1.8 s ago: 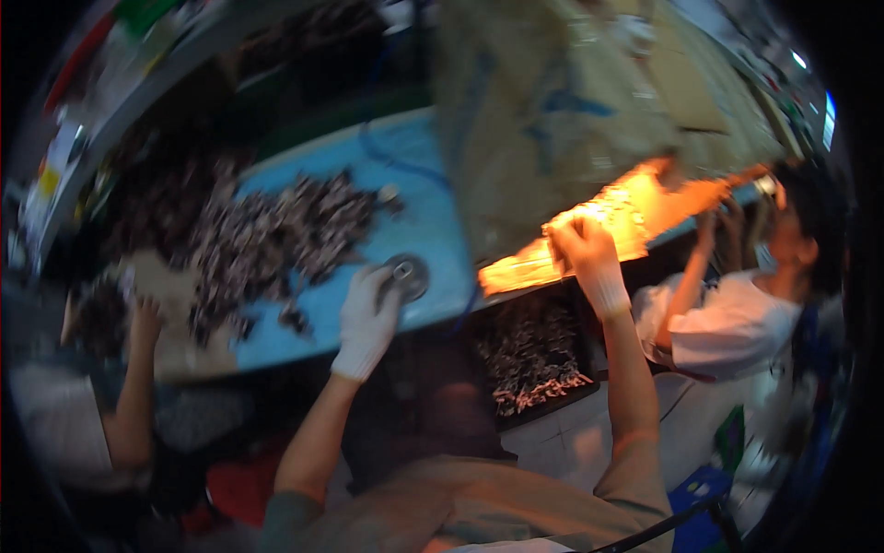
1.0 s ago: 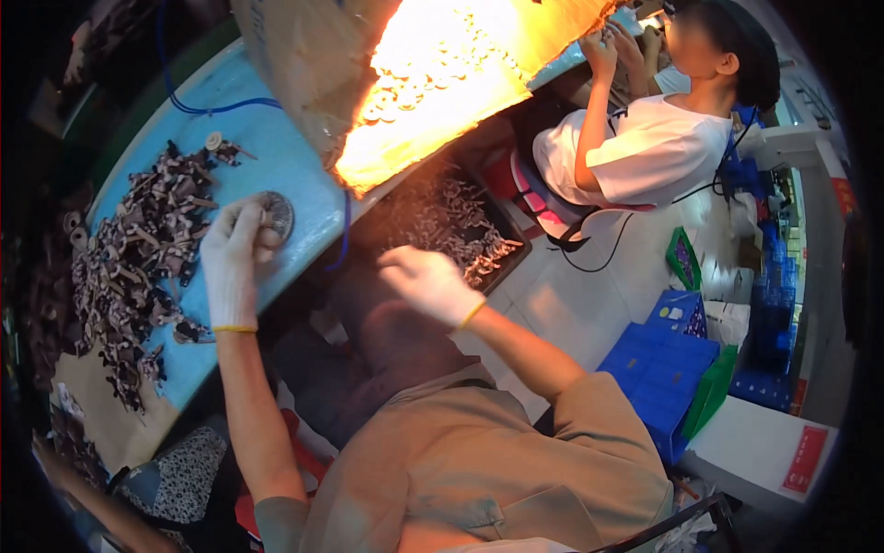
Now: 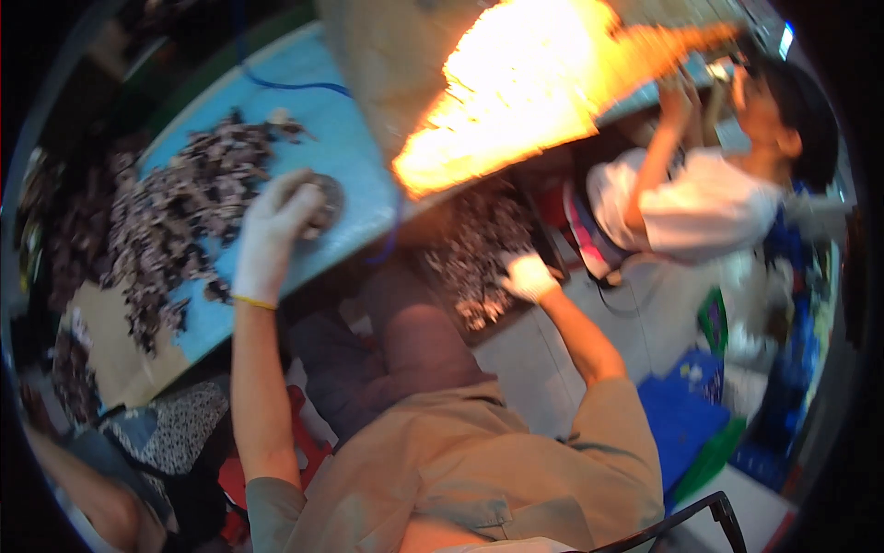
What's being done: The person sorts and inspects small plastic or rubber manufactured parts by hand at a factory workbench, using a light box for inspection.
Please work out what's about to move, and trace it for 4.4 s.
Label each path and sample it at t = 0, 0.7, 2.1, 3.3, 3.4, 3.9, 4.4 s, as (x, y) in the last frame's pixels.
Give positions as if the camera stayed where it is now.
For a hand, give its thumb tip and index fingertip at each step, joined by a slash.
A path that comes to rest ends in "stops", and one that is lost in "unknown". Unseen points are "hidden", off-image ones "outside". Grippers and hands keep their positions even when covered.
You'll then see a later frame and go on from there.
brown plastic figurine: (506, 271) (375, 193) (283, 130) hidden hidden hidden hidden
left hand: (315, 188)/(314, 176) (339, 201)/(328, 172) (274, 129)/(270, 109) (292, 203)/(300, 191) (300, 194)/(317, 185) (302, 199)/(308, 186) (305, 186)/(311, 186)
right hand: (499, 280)/(508, 264) (358, 204)/(362, 156) (285, 106)/(306, 93) (432, 211)/(434, 202) (359, 218)/(353, 206) (328, 224)/(308, 207) (491, 283)/(501, 279)

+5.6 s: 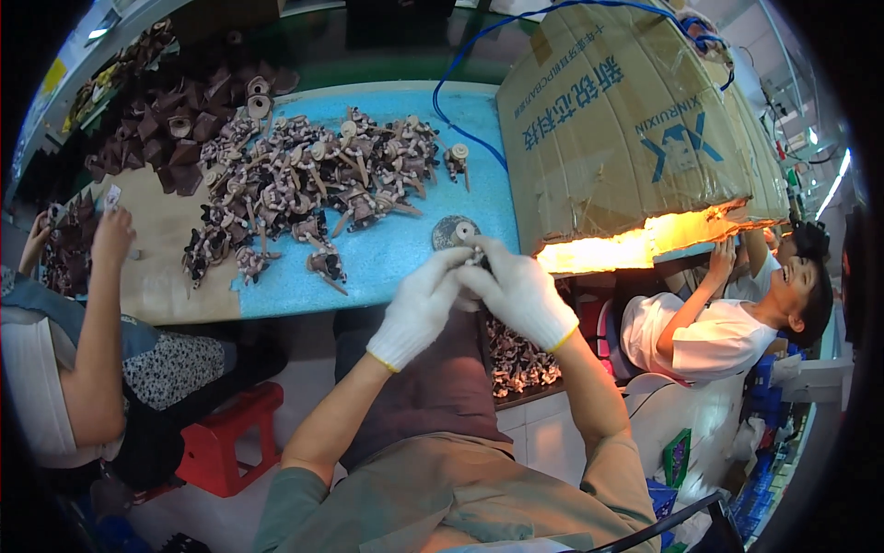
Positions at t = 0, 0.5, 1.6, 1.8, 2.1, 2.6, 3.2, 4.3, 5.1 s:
brown plastic figurine: (474, 259) (479, 218) (465, 217) (477, 157) hidden hidden hidden hidden hidden
brown figurine with round base: (457, 160) (457, 160) (457, 160) (449, 154) (437, 146) (420, 134) hidden hidden hidden
left hand: (460, 280)/(463, 254) (471, 242)/(464, 224) (470, 222)/(472, 211) (478, 168)/(469, 150) (484, 175)/(480, 164) (444, 184)/(439, 178) (388, 197)/(387, 194) (382, 193)/(394, 175) (417, 229)/(421, 218)
right hand: (464, 272)/(479, 242) (465, 216)/(490, 209) (477, 198)/(481, 196) (485, 194)/(511, 178) (496, 345)/(507, 325) (501, 369)/(509, 358) (343, 320)/(336, 299) (533, 354)/(531, 344) (580, 214)/(588, 216)

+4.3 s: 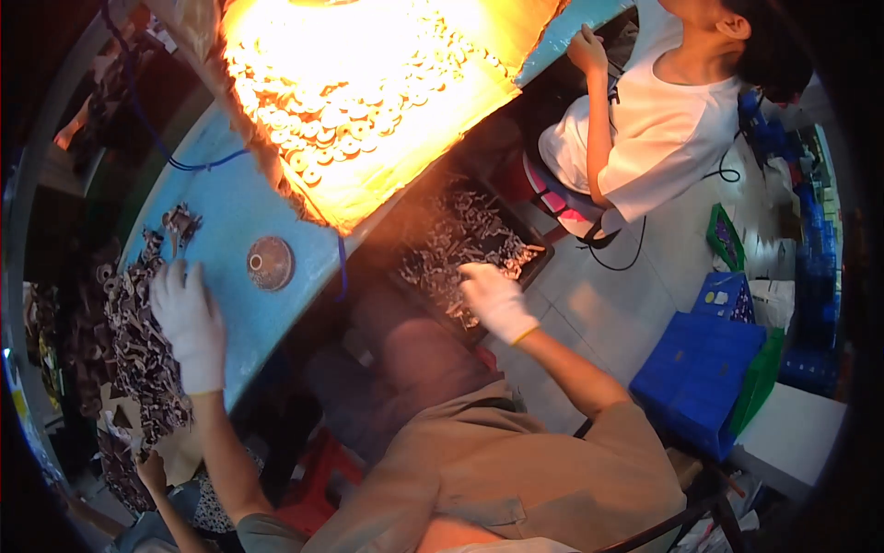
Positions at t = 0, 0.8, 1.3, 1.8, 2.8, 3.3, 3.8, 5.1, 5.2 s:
brown plastic figurine: hidden hidden hidden hidden (493, 279) (374, 349) (290, 235) (225, 306) (219, 307)
left hand: (202, 293)/(195, 273) (251, 287)/(249, 273) (259, 299)/(252, 283) (261, 264)/(268, 251) (247, 319)/(241, 300) (356, 353)/(344, 333) (300, 265)/(287, 242) (221, 322)/(222, 303) (220, 323)/(213, 304)
right hand: (464, 286)/(457, 275) (410, 110)/(423, 103) (337, 270)/(334, 264) (281, 268)/(276, 252) (498, 263)/(491, 268) (350, 301)/(349, 300) (274, 249)/(283, 209) (227, 317)/(218, 282) (213, 317)/(210, 280)

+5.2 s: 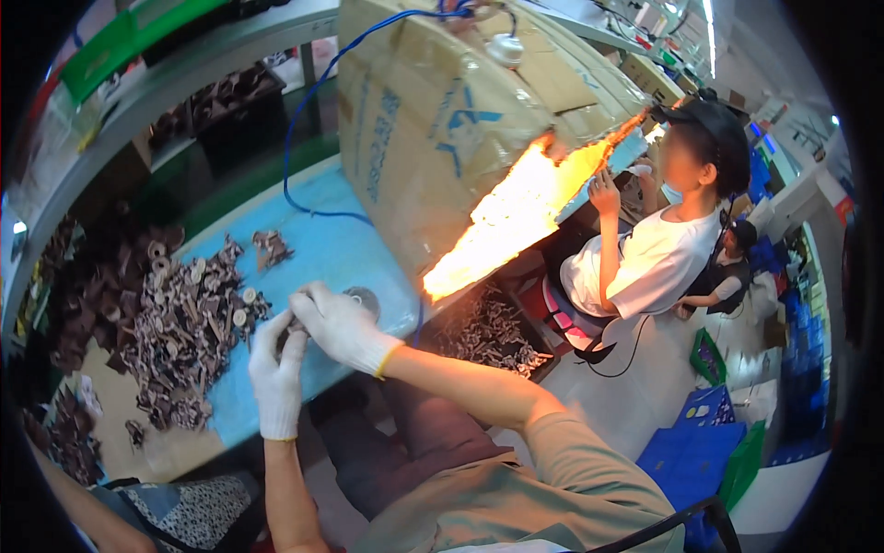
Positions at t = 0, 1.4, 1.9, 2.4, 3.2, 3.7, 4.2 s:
brown plastic figurine: hidden hidden hidden hidden (492, 348) (391, 385) (374, 289)
left hand: (297, 331)/(291, 315) (338, 307)/(343, 300) (345, 297)/(353, 297) (347, 300)/(349, 298) (341, 338)/(333, 322) (380, 358)/(393, 367) (373, 309)/(359, 291)
right hand: (289, 325)/(296, 294) (409, 320)/(408, 311) (370, 324)/(348, 302) (488, 351)/(487, 338) (502, 360)/(482, 347) (389, 386)/(364, 339) (361, 296)/(379, 270)

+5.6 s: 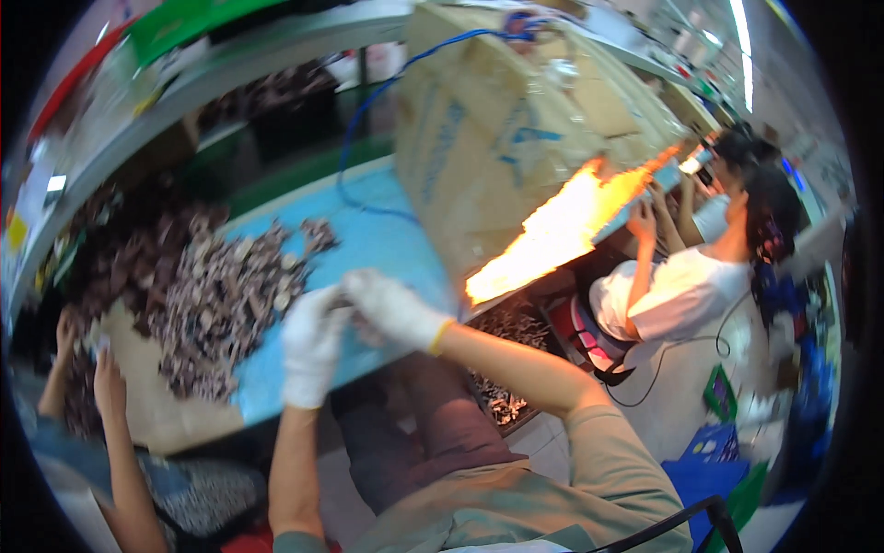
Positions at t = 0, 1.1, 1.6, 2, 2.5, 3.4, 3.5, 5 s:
left hand: (337, 307)/(333, 290) (349, 301)/(347, 294) (387, 296)/(400, 294) (397, 287)/(398, 289) (396, 295)/(401, 294) (413, 315)/(407, 294) (418, 315)/(413, 295) (376, 311)/(367, 298)
right hand: (358, 300)/(355, 297) (520, 223)/(524, 216) (409, 307)/(404, 295) (503, 368)/(501, 356) (534, 350)/(531, 343) (399, 294)/(416, 279) (402, 296)/(420, 284) (485, 199)/(487, 203)

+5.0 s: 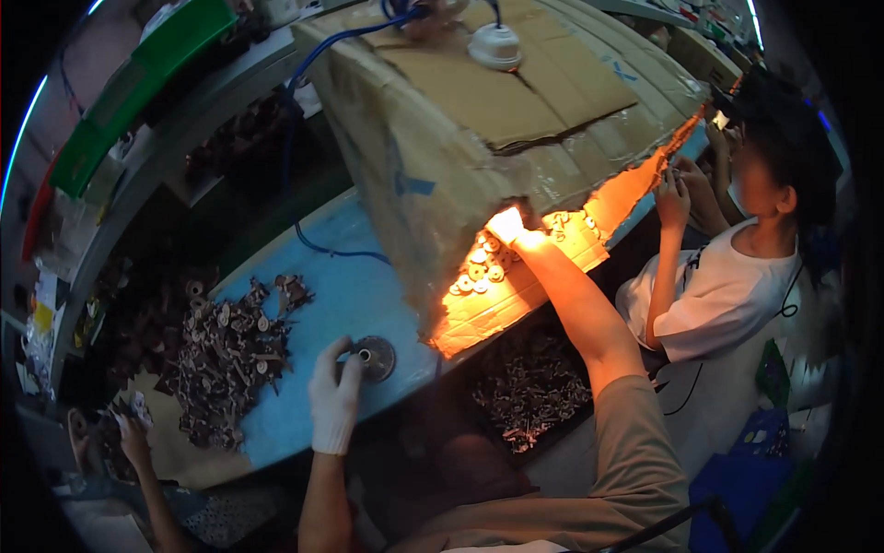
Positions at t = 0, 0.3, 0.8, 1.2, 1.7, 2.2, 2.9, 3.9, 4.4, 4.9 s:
brown plastic figurine: hidden hidden hidden hidden (554, 381) (391, 329) hidden (358, 353) (257, 385) hidden
left hand: (349, 361)/(344, 346) (362, 369)/(358, 355) (356, 342)/(365, 334) (360, 342)/(369, 340) (359, 340)/(373, 334) (387, 355)/(385, 337) (365, 323)/(367, 309) (339, 356)/(365, 348) (206, 377)/(199, 368) (332, 360)/(330, 346)
right hand: (471, 216)/(478, 219) (481, 304)/(479, 310) (370, 348)/(374, 341) (546, 377)/(548, 370) (544, 375)/(541, 367) (375, 340)/(391, 311) (374, 338)/(377, 330) (338, 331)/(354, 324) (272, 412)/(276, 394) (498, 218)/(500, 211)

